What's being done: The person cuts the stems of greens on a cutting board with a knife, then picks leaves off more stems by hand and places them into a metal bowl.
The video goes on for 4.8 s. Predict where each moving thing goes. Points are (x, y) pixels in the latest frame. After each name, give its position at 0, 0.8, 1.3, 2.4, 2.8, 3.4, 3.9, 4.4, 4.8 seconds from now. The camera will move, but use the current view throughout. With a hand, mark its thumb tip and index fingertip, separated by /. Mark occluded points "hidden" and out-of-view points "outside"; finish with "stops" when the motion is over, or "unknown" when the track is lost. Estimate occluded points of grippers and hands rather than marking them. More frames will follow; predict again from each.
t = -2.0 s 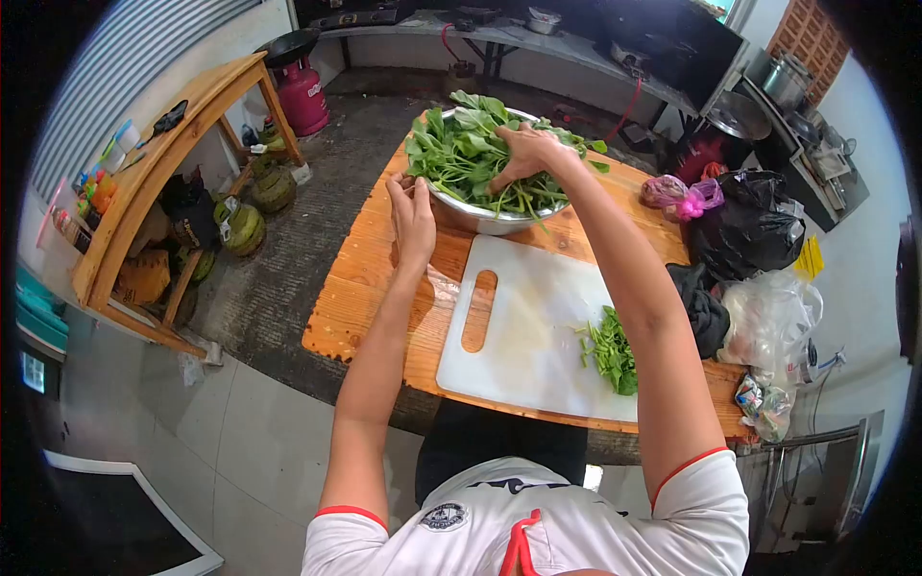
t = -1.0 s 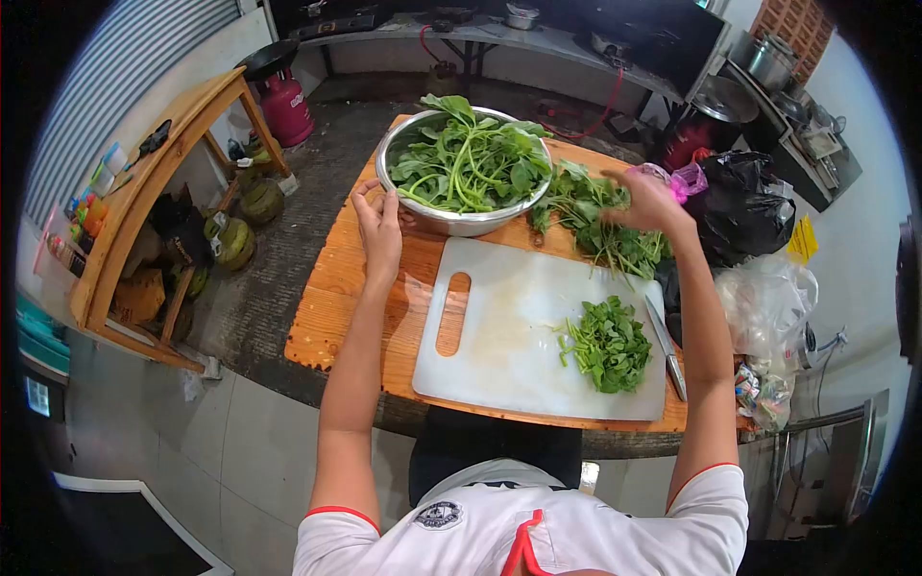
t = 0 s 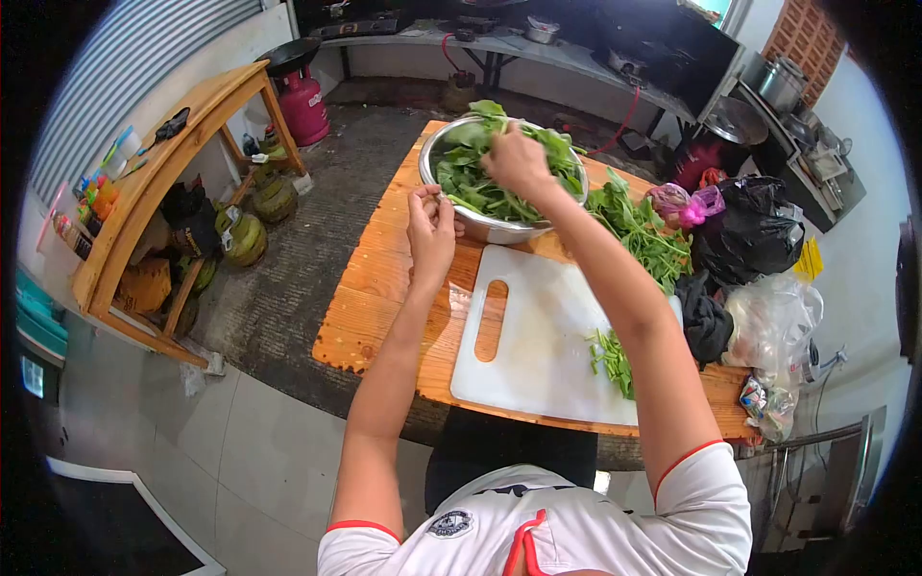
bunch of leafy greens: (507, 158) (636, 222) (632, 239) stops
long leafy stem: hidden hidden hidden (534, 200) (508, 193) (605, 137) hidden hidden hidden
left hand: (445, 198)/(439, 189) (445, 198)/(437, 191) (444, 196)/(435, 188) (452, 203)/(459, 200) (470, 205)/(470, 199) (448, 200)/(455, 189) (476, 232)/(479, 193) (465, 225)/(470, 190) (478, 231)/(477, 201)
right hand: (484, 160)/(498, 150) (685, 224)/(681, 215) (583, 199)/(590, 130) (591, 206)/(583, 169) (526, 203)/(513, 193) (635, 119)/(624, 122) (638, 214)/(628, 183) (627, 151)/(617, 139) (662, 181)/(653, 177)

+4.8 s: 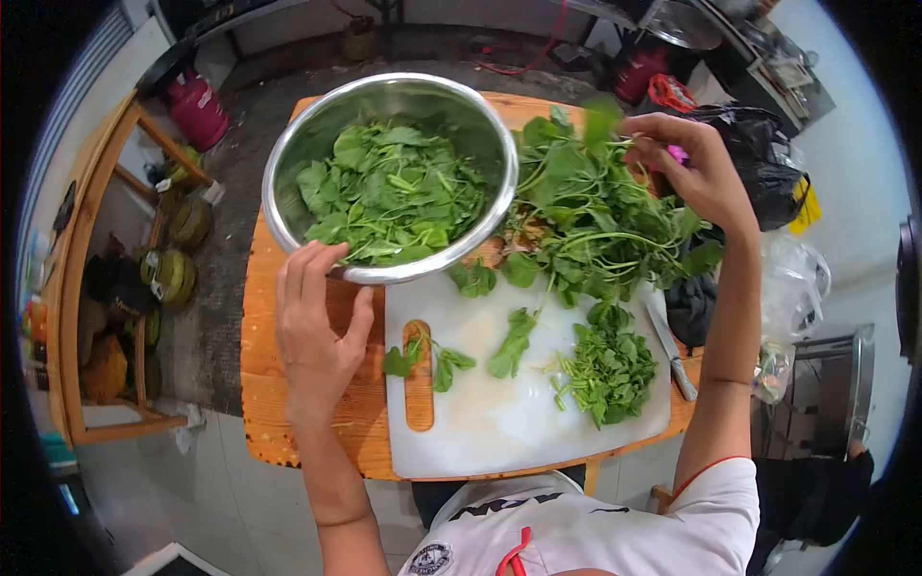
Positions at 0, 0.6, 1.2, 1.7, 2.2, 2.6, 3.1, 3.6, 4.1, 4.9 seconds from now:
metal bowl: (390, 177) (386, 185) (363, 187) (342, 189) stops
bunch of leafy greens: (598, 209) (598, 209) (598, 209) (598, 209) (594, 195) (579, 188) (561, 177) stops
pile of chopped greens: (608, 369) (608, 369) (608, 369) (608, 369) (608, 369) (608, 369) (596, 380) (589, 382) (585, 375) (571, 377)
small leafy sprig: (428, 359) (428, 359) (541, 281) hidden hidden hidden hidden hidden hidden hidden
left hand: (356, 290)/(340, 250) (367, 286)/(349, 259) (352, 296)/(329, 278) (487, 330)/(493, 314) (590, 291)/(593, 263) (558, 275)/(583, 260) (488, 304)/(523, 288) (555, 240)/(552, 225) (559, 227)/(547, 215) (526, 380)/(548, 351)
right hand: (639, 145)/(622, 134) (496, 353)/(499, 311) (571, 269)/(555, 250) (655, 378)/(655, 345) (630, 281)/(610, 271) (653, 353)/(654, 320) (594, 407)/(587, 361) (570, 428)/(568, 398) (618, 316)/(607, 294) (586, 452)/(619, 371)

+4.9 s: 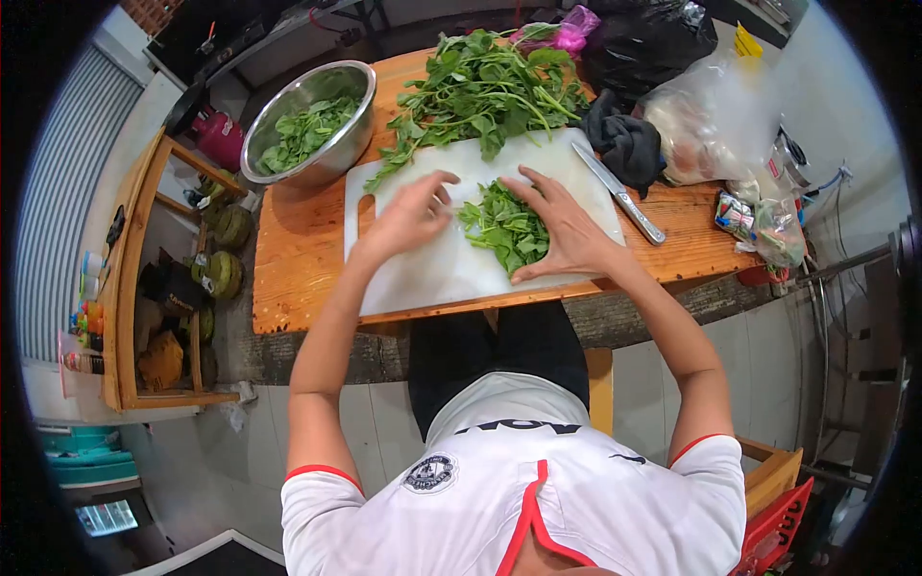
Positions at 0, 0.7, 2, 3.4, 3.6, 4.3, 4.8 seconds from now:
pile of chopped greens: (507, 226) (522, 192) hidden hidden hidden hidden hidden
left hand: (443, 215)/(454, 185) (352, 199)/(354, 173) (321, 189)/(309, 168) (359, 179)/(355, 159) (283, 181)/(275, 162) (271, 212)/(269, 191) (330, 226)/(322, 202)
right hand: (516, 281)/(506, 178) (497, 188)/(500, 181) (475, 212)/(466, 190) (518, 221)/(535, 217) (513, 214)/(533, 211) (292, 105)/(302, 100) (574, 238)/(548, 198)

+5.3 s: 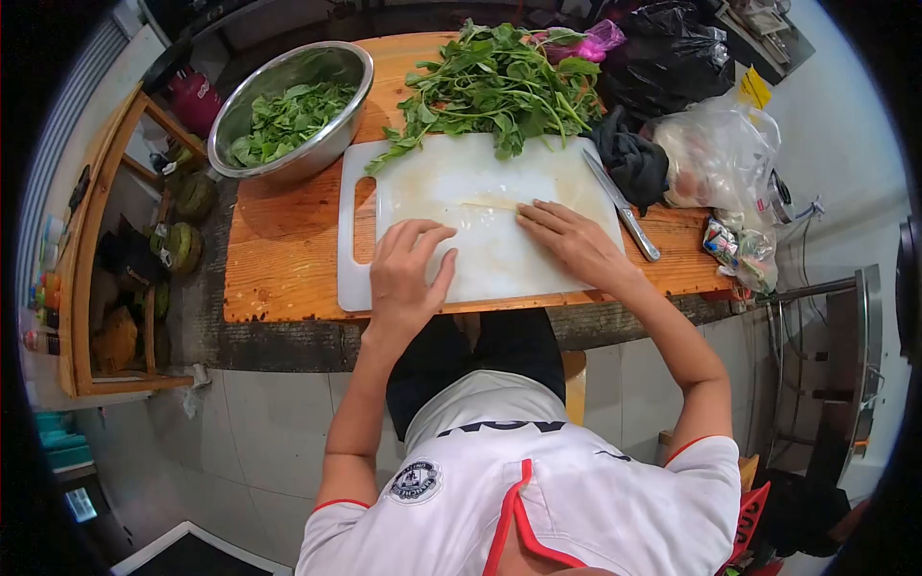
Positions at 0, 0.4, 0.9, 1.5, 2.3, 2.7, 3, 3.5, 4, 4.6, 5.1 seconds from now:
small stem scraps: (544, 222) (555, 224) (569, 227) (564, 228) (420, 214) (250, 117) hidden hidden hidden hidden hidden
handful of broad-leaved sprigs: hidden hidden hidden hidden hidden hidden hidden hidden (268, 113) (301, 90) (259, 78)
left hand: (445, 252)/(448, 235) (392, 272)/(393, 261) (391, 275)/(394, 266) (391, 274)/(395, 266) (403, 183)/(418, 173) (245, 89)/(265, 85) (230, 101)/(235, 98) (272, 101)/(269, 106) (269, 73)/(284, 75) (268, 84)/(282, 89) (260, 74)/(253, 78)
right hand: (551, 240)/(521, 215) (568, 248)/(552, 229) (571, 215)/(566, 206) (569, 234)/(564, 221) (457, 176)/(443, 161) (555, 227)/(557, 214) (547, 234)/(543, 230) (384, 96)/(384, 90) (314, 106)/(312, 95) (340, 55)/(340, 51) (414, 80)/(411, 65)

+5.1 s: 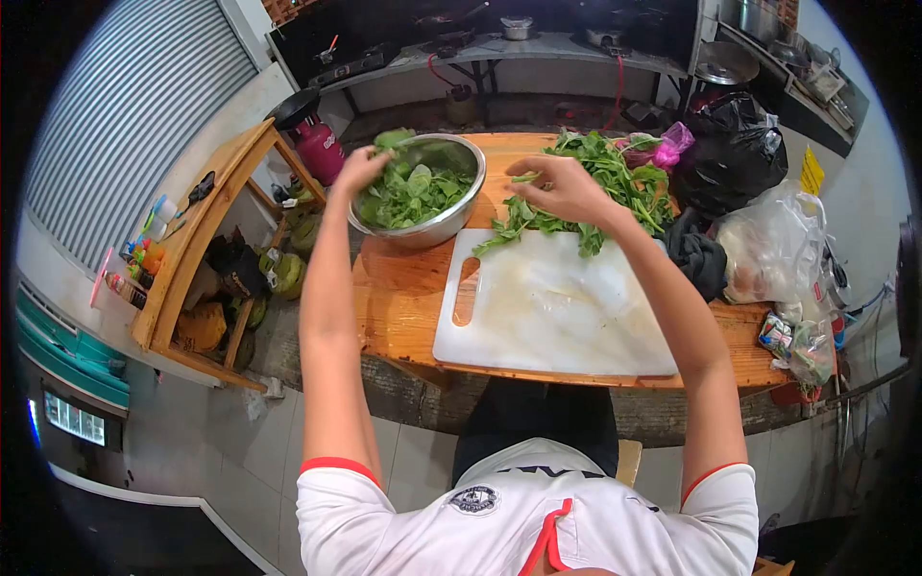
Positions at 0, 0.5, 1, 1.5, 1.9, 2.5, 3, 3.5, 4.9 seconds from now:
handful of broad-leaved sprigs: (392, 156) (375, 148) (387, 155) (519, 328) (607, 302) (338, 175) (373, 200) (386, 194) (372, 188)
left hand: (393, 154)/(387, 155) (362, 132)/(380, 130) (389, 118)/(385, 123) (533, 298)/(524, 294) (604, 324)/(613, 301) (331, 165)/(342, 160) (372, 166)/(374, 166) (364, 159)/(395, 158) (349, 172)/(364, 162)
right hand: (514, 187)/(513, 173) (626, 244)/(621, 230) (624, 266)/(616, 256) (552, 283)/(551, 269) (627, 294)/(626, 285) (436, 159)/(449, 151) (418, 119)/(424, 123) (397, 147)/(393, 154) (350, 161)/(349, 160)

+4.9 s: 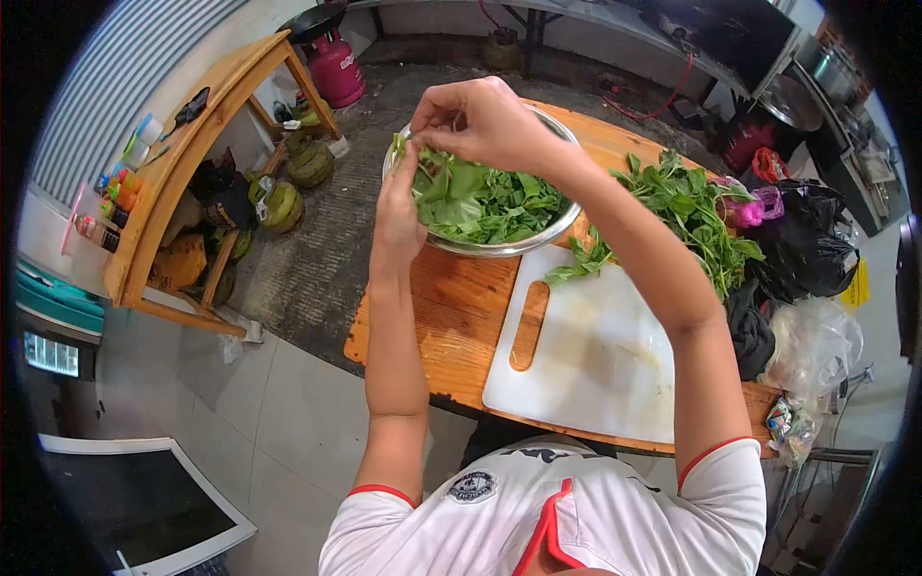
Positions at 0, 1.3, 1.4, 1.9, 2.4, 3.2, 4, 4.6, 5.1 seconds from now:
handful of broad-leaved sprigs: (444, 181) (442, 184) (429, 181) (429, 175) (535, 206) (583, 300) (521, 352) (533, 329) (549, 345)
thin sprig with narrow leaf: hidden (512, 106) (504, 116) (527, 147) (592, 232) hidden (609, 355) (635, 376) hidden
left hand: (410, 145)/(433, 133) (425, 151)/(441, 136) (421, 147)/(434, 133) (399, 149)/(422, 152) (525, 182)/(528, 180) (571, 279)/(582, 257) (547, 299)/(573, 319) (524, 295)/(546, 259) (534, 297)/(539, 249)
right hand: (421, 135)/(417, 131) (518, 137)/(509, 136) (519, 137)/(513, 136) (526, 129)/(508, 130) (583, 175)/(561, 150) (608, 265)/(590, 246) (599, 317)/(595, 309) (618, 351)/(618, 347) (555, 310)/(558, 305)

